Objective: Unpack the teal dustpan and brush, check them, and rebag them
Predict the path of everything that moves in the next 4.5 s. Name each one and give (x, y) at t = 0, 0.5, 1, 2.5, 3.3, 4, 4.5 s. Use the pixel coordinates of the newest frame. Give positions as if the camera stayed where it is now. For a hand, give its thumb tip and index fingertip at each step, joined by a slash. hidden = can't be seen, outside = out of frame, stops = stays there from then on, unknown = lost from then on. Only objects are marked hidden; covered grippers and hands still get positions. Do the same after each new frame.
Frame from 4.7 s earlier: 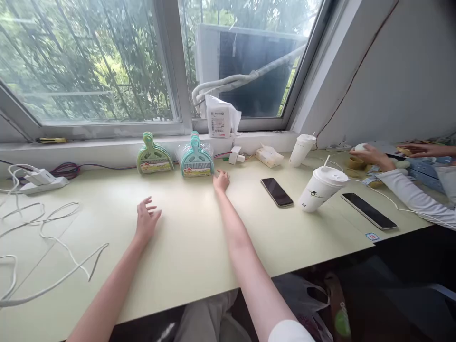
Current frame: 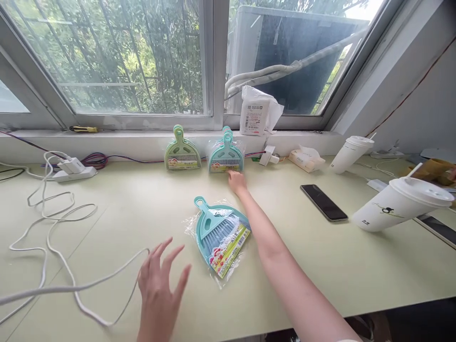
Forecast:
teal dustpan: (222, 231) (222, 231) (233, 196) (250, 199) (241, 202) (255, 211) (218, 211)
teal hand brush with blue bristles: (216, 229) (216, 229) (230, 194) (246, 201) (238, 204) (257, 213) (284, 220)
clear plastic bag: (221, 242) (221, 242) (234, 202) (141, 204) (151, 209) stops
colourful paper label card: (230, 251) (230, 251) (250, 221) (268, 214) (259, 223) (265, 223) (271, 224)
left hand: (181, 265)/(179, 248) (202, 241)/(200, 239) (218, 201)/(214, 190) (153, 216)/(115, 218) (228, 202)/(224, 192) (240, 210)/(241, 194) (201, 200)/(201, 199)
right hand: (231, 177)/(225, 172) (232, 184)/(226, 181) (261, 202)/(254, 201) (266, 205)/(266, 198) (265, 201)/(266, 190) (265, 211)/(268, 209) (280, 208)/(284, 208)

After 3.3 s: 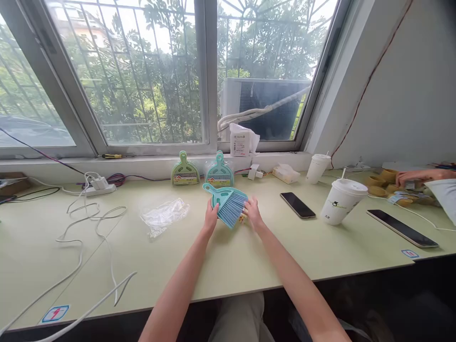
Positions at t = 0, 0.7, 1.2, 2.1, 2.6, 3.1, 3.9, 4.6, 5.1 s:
teal dustpan: (229, 202) (236, 204) (213, 213) (213, 215) (213, 215) (213, 215) (213, 214) (240, 217) (241, 218)
teal hand brush with blue bristles: (227, 204) (238, 206) (267, 221) (266, 217) (266, 217) (266, 217) (262, 214) (245, 218) (241, 215)
left hand: (219, 202)/(216, 196) (227, 205)/(227, 194) (200, 205)/(200, 205) (199, 202)/(199, 206) (190, 204)/(195, 206) (191, 205)/(195, 206) (201, 205)/(192, 199) (233, 213)/(227, 206) (220, 213)/(224, 202)
right hand: (246, 201)/(247, 194) (242, 203)/(244, 202) (261, 209)/(265, 209) (239, 197)/(234, 196) (228, 189)/(220, 187) (227, 188)/(220, 184) (258, 208)/(256, 202) (244, 211)/(243, 203) (234, 211)/(236, 208)

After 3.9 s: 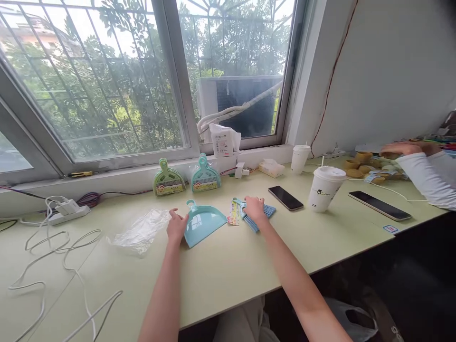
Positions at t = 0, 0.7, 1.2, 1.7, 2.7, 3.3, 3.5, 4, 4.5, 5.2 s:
teal dustpan: (202, 222) (231, 220) (232, 222) (233, 222) (207, 206) (204, 203) (205, 206) (211, 208) (211, 203) (222, 201)
teal hand brush with blue bristles: (254, 214) (236, 221) (231, 218) (231, 217) (206, 205) (203, 203) (205, 206) (208, 206) (207, 201) (219, 200)
clear plastic bag: (141, 231) (141, 231) (141, 231) (141, 231) (141, 231) (141, 231) (141, 231) (141, 231) (141, 231) (161, 221)
colourful paper label card: (234, 215) (234, 215) (234, 215) (234, 215) (245, 199) (237, 228) (234, 231) (219, 217) (219, 209) (227, 206)
left hand: (188, 214)/(178, 210) (222, 218)/(216, 211) (209, 220)/(212, 208) (211, 222)/(217, 220) (206, 209)/(203, 206) (198, 209)/(195, 206) (201, 209)/(198, 206) (209, 213)/(207, 208) (213, 215)/(208, 202) (180, 224)/(187, 220)
right hand: (248, 208)/(245, 202) (233, 214)/(232, 206) (224, 216)/(225, 212) (224, 218)/(225, 213) (246, 200)/(249, 196) (231, 214)/(233, 206) (232, 217)/(235, 215) (230, 205)/(228, 206) (235, 196)/(239, 192) (230, 206)/(230, 204)

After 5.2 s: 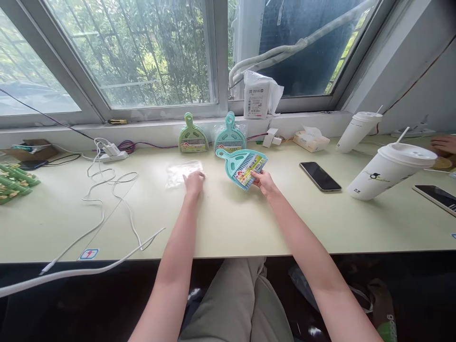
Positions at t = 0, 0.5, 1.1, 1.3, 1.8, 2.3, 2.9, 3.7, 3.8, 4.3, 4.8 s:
teal dustpan: (243, 166) (247, 167) (236, 175) (241, 175) (232, 174) (239, 158) (235, 160) (246, 156) (245, 155) (248, 152) (251, 155)
teal hand brush with blue bristles: (239, 164) (243, 165) (232, 174) (237, 176) (228, 174) (235, 155) (232, 157) (243, 154) (243, 152) (246, 150) (248, 151)
clear plastic bag: (182, 174) (212, 174) (197, 172) (193, 176) (200, 163) (215, 138) (227, 150) (244, 150) (245, 150) (246, 146) (248, 148)
colourful paper label card: (249, 170) (253, 170) (244, 178) (248, 178) (240, 176) (244, 167) (242, 169) (255, 165) stops
left hand: (198, 180)/(205, 178) (228, 180)/(229, 173) (216, 176)/(216, 175) (204, 179)/(208, 175) (213, 170)/(216, 168) (185, 167)/(193, 165) (211, 162)/(225, 160) (245, 175)/(218, 161) (241, 173)/(215, 161) (243, 173)/(225, 159) (237, 169)/(239, 167)
right hand: (250, 172)/(251, 170) (254, 172)/(255, 169) (246, 178)/(245, 176) (249, 179)/(250, 176) (239, 177)/(240, 174) (244, 167)/(246, 166) (241, 169)/(243, 169) (250, 167)/(251, 167) (248, 167)/(250, 167) (251, 165)/(252, 165) (254, 165)/(255, 162)

